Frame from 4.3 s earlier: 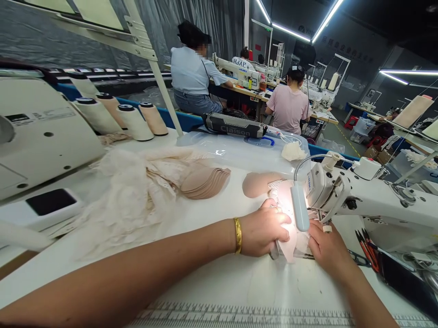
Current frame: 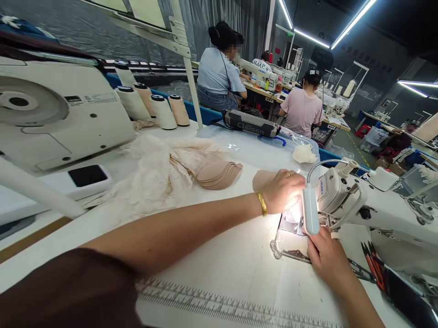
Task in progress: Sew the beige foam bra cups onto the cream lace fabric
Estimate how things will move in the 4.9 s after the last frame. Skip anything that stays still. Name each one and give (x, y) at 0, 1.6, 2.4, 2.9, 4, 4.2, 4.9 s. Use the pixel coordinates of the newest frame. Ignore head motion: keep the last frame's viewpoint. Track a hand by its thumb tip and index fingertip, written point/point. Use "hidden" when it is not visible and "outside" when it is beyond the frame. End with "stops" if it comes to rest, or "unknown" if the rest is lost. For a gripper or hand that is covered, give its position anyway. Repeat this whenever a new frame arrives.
beige foam bra cup with cream lace: (290, 202) (282, 202) (251, 207) (240, 213) stops
left hand: (300, 192)/(305, 188) (288, 232)/(292, 233) (272, 225)/(261, 229) (306, 222)/(299, 220) (293, 238)/(290, 242) (294, 229)/(291, 233) (296, 225)/(295, 227)
right hand: (313, 241)/(305, 241) (312, 240)/(302, 235) (306, 242)/(296, 241) (306, 240)/(297, 241) (312, 232)/(305, 228) (312, 229)/(307, 228) (311, 231)/(308, 232)

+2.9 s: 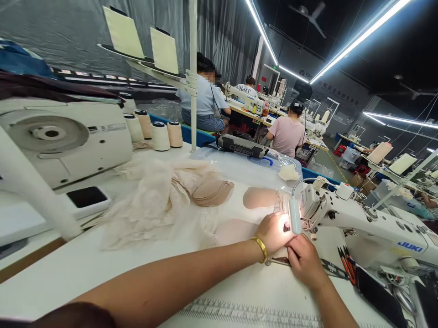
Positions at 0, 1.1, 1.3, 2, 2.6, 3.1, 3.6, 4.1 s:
black thread snips: (333, 270) (333, 270) (333, 270) (333, 270) (333, 270) (329, 258) (303, 263) hidden
left hand: (292, 232)/(285, 231) (280, 248)/(278, 250) (281, 240)/(279, 243) (283, 237)/(282, 237) (292, 280)/(299, 281) (283, 254)/(280, 262) (282, 246)/(281, 253) (283, 232)/(282, 239)
right hand: (292, 248)/(284, 250) (296, 240)/(291, 238) (296, 238)/(292, 239) (296, 239)/(293, 242) (297, 289)/(292, 299) (331, 260)/(326, 262) (299, 258)/(302, 266) unknown

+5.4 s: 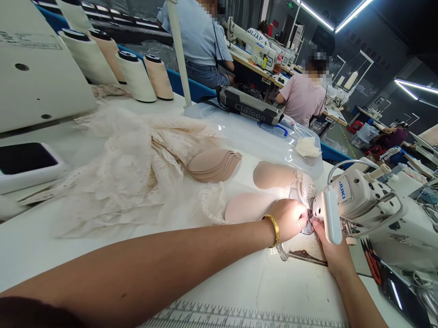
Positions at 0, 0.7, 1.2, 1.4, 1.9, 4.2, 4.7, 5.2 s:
beige foam bra cup with cream lace: (240, 207) (240, 207) (240, 207) (240, 207) (240, 207) (240, 207) (268, 214) (274, 201)
left hand: (302, 218)/(301, 226) (301, 218)/(300, 227) (303, 218)/(300, 226) (301, 218)/(299, 226) (301, 220)/(301, 227) (301, 212)/(297, 218) (278, 259)/(287, 269) (301, 231)/(297, 233)
right hand: (312, 223)/(313, 222) (310, 227)/(311, 222) (309, 226)/(311, 222) (308, 224)/(311, 221) (310, 226)/(312, 222) (324, 239)/(317, 241) (327, 238)/(320, 240) (328, 238)/(320, 239)

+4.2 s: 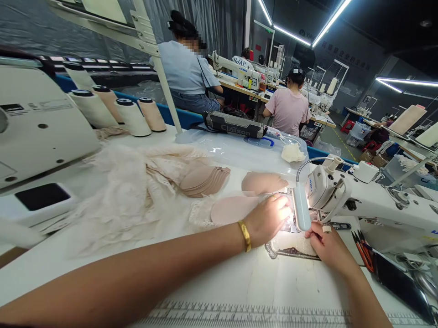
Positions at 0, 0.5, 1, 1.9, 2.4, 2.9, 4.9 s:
beige foam bra cup with cream lace: (231, 210) (262, 221) (267, 208) (253, 219) (243, 235) (243, 237) outside
black thread snips: (339, 226) (339, 226) (339, 226) (325, 242) (276, 244) (275, 244) (310, 266)
left hand: (287, 212)/(285, 219) (268, 259)/(278, 267) (290, 231)/(287, 233) (265, 250)/(260, 236) (263, 269)/(258, 246) (263, 271)/(259, 246) outside
right hand: (315, 235)/(308, 238) (316, 233)/(310, 237) (318, 233)/(310, 236) (327, 238)/(324, 245) (280, 247)/(279, 252) (278, 246)/(279, 251) outside

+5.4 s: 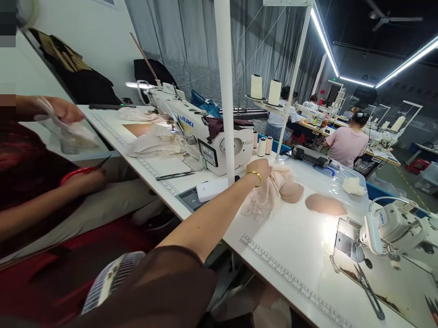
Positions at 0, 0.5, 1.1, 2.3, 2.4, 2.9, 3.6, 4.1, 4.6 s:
black thread snips: (368, 291) (365, 280) (341, 268) (348, 274) (346, 273) (340, 286) (369, 296) (410, 323) (410, 323)
cream lace piece: (268, 182) (292, 182) (326, 255) (332, 257) (331, 256) (333, 247) (333, 247) (329, 251) (339, 273)
cream lace piece: hidden (270, 198) (292, 269) (284, 278) (283, 278) (280, 277) (256, 240) (262, 198) (262, 198)
left hand: (278, 167)/(271, 166) (307, 163)/(307, 165) (330, 268)/(337, 246) (322, 285)/(327, 280) (319, 284)/(327, 281) (309, 279)/(323, 281) (289, 229)/(299, 224) (337, 234)/(326, 227) (349, 259)/(334, 244)

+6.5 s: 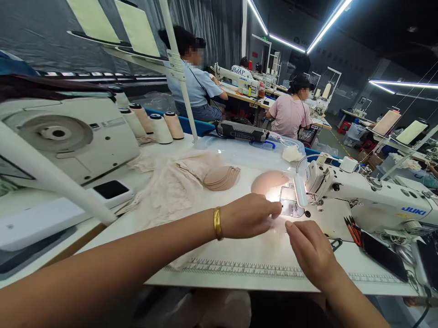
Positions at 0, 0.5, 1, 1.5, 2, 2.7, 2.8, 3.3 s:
cream lace piece: (279, 228) (279, 225) (280, 223) (277, 222) (281, 210) (283, 206) stops
left hand: (266, 221)/(269, 224) (273, 223)/(270, 227) (279, 223)/(273, 227) (282, 227)/(277, 229) (288, 220)/(282, 220) (286, 214)/(284, 217) (285, 212)/(285, 218) (283, 208)/(285, 211)
right hand: (293, 238)/(287, 224) (291, 227)/(285, 230) (295, 231)/(286, 230) (293, 232)/(283, 233) (301, 224)/(291, 225) (302, 223)/(298, 229) (303, 223)/(298, 229) (300, 220)/(293, 221)

